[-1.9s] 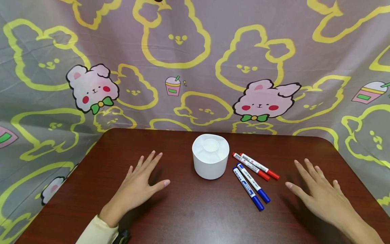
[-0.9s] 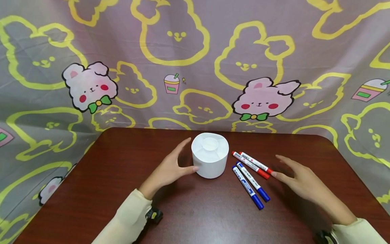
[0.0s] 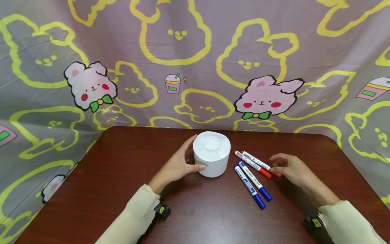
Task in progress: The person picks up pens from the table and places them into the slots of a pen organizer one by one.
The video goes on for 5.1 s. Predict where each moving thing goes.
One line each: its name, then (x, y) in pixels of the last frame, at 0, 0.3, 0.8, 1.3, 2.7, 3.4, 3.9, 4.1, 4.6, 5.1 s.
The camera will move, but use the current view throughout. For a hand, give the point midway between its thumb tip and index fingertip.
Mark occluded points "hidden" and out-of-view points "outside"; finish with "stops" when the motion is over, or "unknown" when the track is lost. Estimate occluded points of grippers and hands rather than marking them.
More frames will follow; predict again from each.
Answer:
red-capped marker: (261, 164) (261, 164) (262, 164) (264, 162) (268, 152) (267, 150) (264, 146) (262, 142) (247, 138) (234, 141)
right hand: (270, 166) (268, 167) (270, 170) (273, 168) (274, 152) (273, 148) (268, 143) (268, 139) (252, 135) (238, 136)

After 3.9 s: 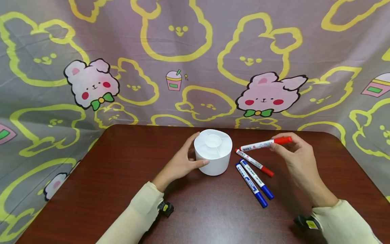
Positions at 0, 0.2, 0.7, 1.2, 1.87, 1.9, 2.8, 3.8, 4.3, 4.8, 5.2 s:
red-capped marker: (266, 144) (264, 139) (249, 136) (235, 139) (229, 143) (229, 143) (229, 146) (229, 143) stops
right hand: (271, 141) (270, 137) (254, 133) (239, 134) (230, 140) (230, 140) (228, 145) (239, 144) (251, 147) (260, 156) (260, 162)

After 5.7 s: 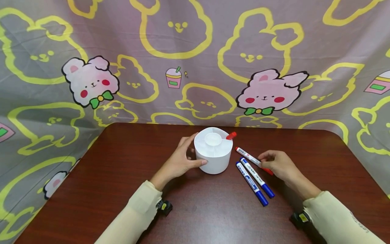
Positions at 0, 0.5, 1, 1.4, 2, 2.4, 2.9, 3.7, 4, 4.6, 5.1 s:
red-capped marker: (255, 161) (255, 161) (255, 162) (257, 160) (261, 156) (263, 152) (264, 148) (264, 143) (260, 141) (244, 141) (237, 142)
right hand: (258, 164) (259, 165) (260, 166) (262, 163) (264, 157) (266, 151) (267, 146) (268, 139) (263, 137) (248, 135) (237, 136)

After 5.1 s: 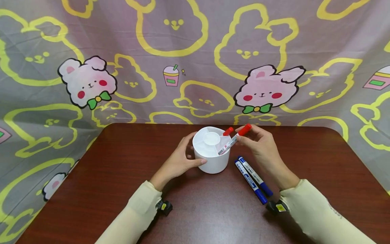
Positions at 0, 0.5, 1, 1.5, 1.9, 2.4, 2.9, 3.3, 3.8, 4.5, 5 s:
right hand: (236, 134) (229, 139) (228, 141) (228, 141) (227, 142) (230, 141) (239, 142) (243, 142) (251, 148) (254, 165) (253, 173)

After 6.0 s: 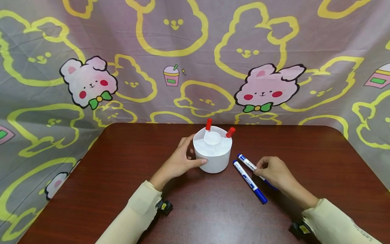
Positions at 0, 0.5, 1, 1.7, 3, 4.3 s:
blue-capped marker: (257, 171) (259, 165) (261, 161) (262, 153) (247, 144) (233, 141)
right hand: (256, 173) (257, 168) (260, 163) (267, 153) (251, 141) (234, 137)

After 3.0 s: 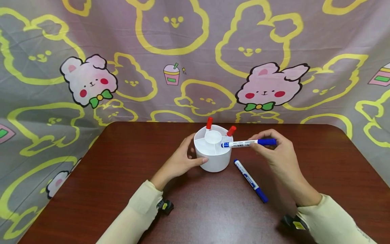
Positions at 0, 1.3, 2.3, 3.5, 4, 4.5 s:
blue-capped marker: (249, 143) (234, 141) (231, 143) (231, 136) stops
right hand: (252, 140) (235, 136) (228, 141) (236, 141) (251, 152) (253, 167)

